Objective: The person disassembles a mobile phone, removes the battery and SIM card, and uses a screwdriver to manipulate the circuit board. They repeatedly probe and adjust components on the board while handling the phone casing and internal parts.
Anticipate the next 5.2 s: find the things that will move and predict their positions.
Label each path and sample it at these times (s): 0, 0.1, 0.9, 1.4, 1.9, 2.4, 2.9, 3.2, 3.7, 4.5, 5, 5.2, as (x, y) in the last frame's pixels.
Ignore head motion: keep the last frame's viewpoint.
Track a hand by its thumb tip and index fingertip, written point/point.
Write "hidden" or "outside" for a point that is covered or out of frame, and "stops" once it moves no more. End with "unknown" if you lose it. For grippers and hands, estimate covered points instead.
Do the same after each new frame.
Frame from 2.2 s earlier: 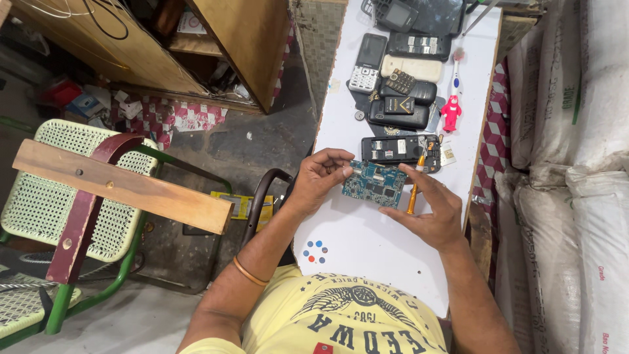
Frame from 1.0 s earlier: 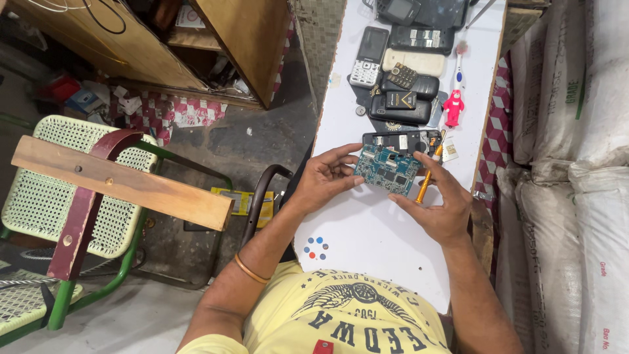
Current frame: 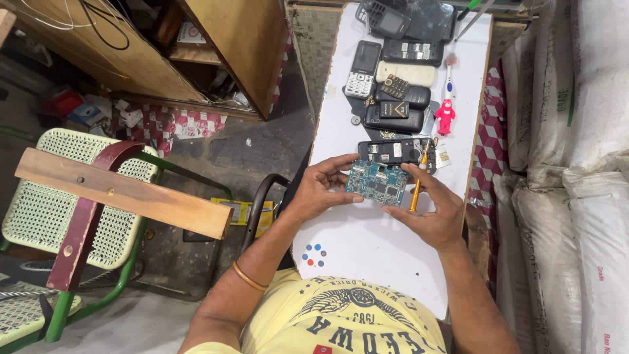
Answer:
blue-green circuit board: (377, 183) (378, 182) (378, 181) (379, 181) (378, 181) (378, 180) (376, 177) (376, 178) (376, 183) (386, 174) (366, 190) (365, 192)
orange precision screwdriver: (420, 179) (419, 179) (420, 179) (420, 178) (420, 178) (420, 177) (417, 177) (417, 177) (410, 170) (416, 195) (384, 219) (383, 221)
left hand: (359, 201)/(357, 155) (359, 201)/(357, 156) (359, 200)/(357, 155) (359, 199)/(357, 154) (360, 198)/(357, 154) (360, 198)/(357, 151) (358, 196)/(355, 149) (357, 198)/(355, 149) (355, 190)/(355, 170) (349, 176)/(356, 175) (347, 171)/(351, 170) (350, 173)/(352, 168)
right hand: (384, 210)/(410, 165) (384, 209)/(410, 165) (384, 209)/(411, 165) (385, 207)/(410, 164) (385, 207)/(410, 164) (384, 206)/(411, 163) (383, 203)/(407, 161) (383, 204)/(408, 161) (397, 194)/(401, 175) (414, 182)/(409, 186) (378, 223)/(378, 220) (378, 216)/(376, 218)

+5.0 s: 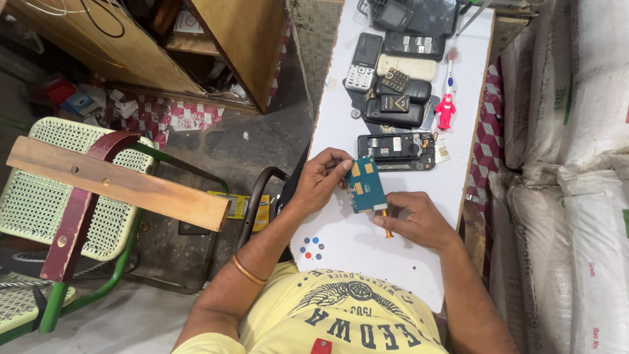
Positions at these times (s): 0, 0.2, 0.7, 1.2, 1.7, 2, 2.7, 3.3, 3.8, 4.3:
orange precision screwdriver: (384, 214) (383, 216) (384, 213) (383, 213) (382, 213) (382, 216) (385, 202) (410, 179) stops
left hand: (348, 166)/(352, 165) (352, 168)/(353, 163) (349, 169)/(351, 162) (349, 169)/(353, 157) (349, 170)/(358, 158) (346, 171)/(363, 161) (353, 175)/(356, 153) (363, 188)/(371, 168) (362, 189)/(370, 170) (362, 192)/(371, 174)
right hand: (378, 218)/(378, 215) (378, 211)/(376, 214) (380, 206)/(380, 214) (378, 205)/(379, 212) (377, 206)/(381, 214) (374, 209)/(380, 215) (382, 198)/(381, 196) (396, 186)/(400, 174) (393, 186)/(396, 176) (391, 188)/(395, 176)

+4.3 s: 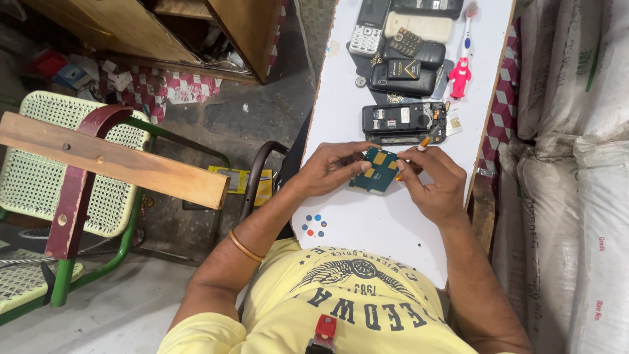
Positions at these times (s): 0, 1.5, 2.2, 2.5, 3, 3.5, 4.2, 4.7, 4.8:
blue-green circuit board: (375, 170) (380, 130) (386, 142) (385, 138) (385, 140) (385, 131) (399, 132) (384, 130) (387, 135)
orange precision screwdriver: (418, 152) (434, 144) (422, 169) (426, 172) (423, 169) (415, 173) (425, 178) (444, 160) (444, 159)
left hand: (367, 168)/(377, 148) (361, 140)/(357, 106) (370, 149)/(370, 116) (367, 146)/(366, 112) (367, 148)/(366, 115) (376, 161)/(365, 107) (389, 161)/(382, 107) (376, 160)/(366, 106) (378, 163)/(368, 109)
right hand: (399, 163)/(403, 150) (406, 169)/(421, 135) (418, 165)/(409, 149) (418, 160)/(411, 149) (410, 162)/(408, 149) (407, 164)/(405, 152) (415, 169)/(414, 160) (434, 150)/(435, 142) (433, 150)/(434, 142)

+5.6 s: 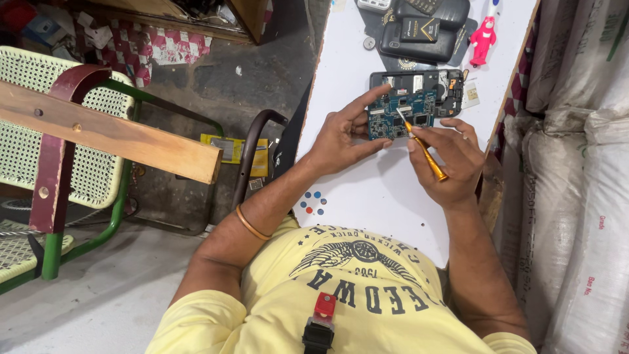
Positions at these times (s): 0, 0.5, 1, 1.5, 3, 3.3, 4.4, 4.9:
blue-green circuit board: (401, 115) (400, 115) (406, 121) (399, 112) (401, 124) (413, 143) (415, 132) (426, 123)
orange precision screwdriver: (423, 147) (446, 141) (422, 149) (444, 144) (447, 161) (456, 148) (455, 134) (468, 128)
left hand: (388, 145)/(385, 84) (388, 145)/(387, 86) (391, 150)/(397, 92) (387, 144)/(383, 85) (386, 154)/(385, 96) (394, 169)/(407, 111) unknown
right hand: (417, 139)/(421, 129) (435, 132)/(438, 125) (408, 146)/(413, 135) (435, 133)/(442, 128) (438, 157)/(440, 148) (445, 148)/(448, 133) (441, 140)/(440, 118) (455, 134)/(455, 109)

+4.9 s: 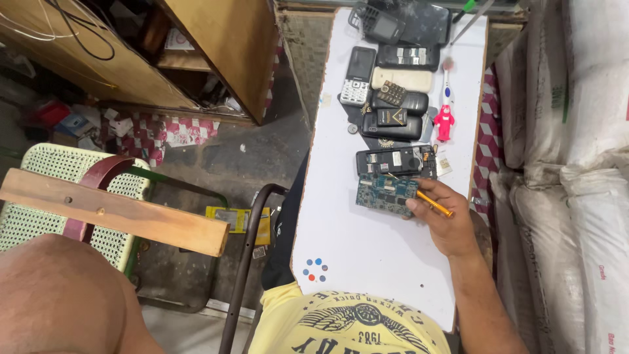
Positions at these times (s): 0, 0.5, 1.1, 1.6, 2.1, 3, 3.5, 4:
blue-green circuit board: (386, 195) (381, 196) (383, 195) (372, 199) (353, 179) (353, 182) (358, 186) (357, 188)
orange precision screwdriver: (423, 197) (416, 197) (421, 193) (413, 195) (397, 218) (406, 215) stops
right hand: (412, 203)/(409, 181) (406, 203)/(403, 182) (409, 199)/(408, 180) (402, 202)/(401, 181) (388, 217)/(384, 202) (399, 207)/(395, 197) stops

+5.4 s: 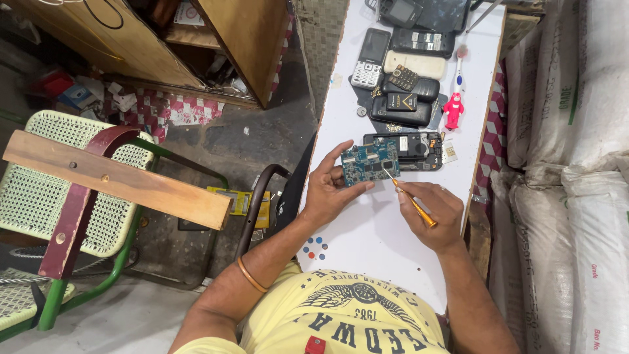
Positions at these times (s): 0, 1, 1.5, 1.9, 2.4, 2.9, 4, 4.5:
blue-green circuit board: (371, 163) (372, 164) (370, 161) (366, 159) (377, 168) (387, 186) (391, 181) (396, 180)
orange precision screwdriver: (410, 199) (402, 203) (416, 195) (417, 195) (430, 184) (443, 180) (439, 173) (442, 174)
left hand: (368, 187)/(349, 140) (370, 188)/(352, 141) (367, 185)/(350, 140) (362, 180)/(345, 138) (371, 191)/(360, 142) (375, 210)/(375, 159) (374, 204)/(373, 154) (374, 205)/(375, 159)
right hand: (403, 194)/(401, 184) (395, 200)/(392, 188) (410, 190)/(408, 181) (415, 189)/(412, 180) (420, 180)/(419, 168) (435, 182)/(426, 167) (409, 208)/(427, 164) (417, 204)/(432, 159)

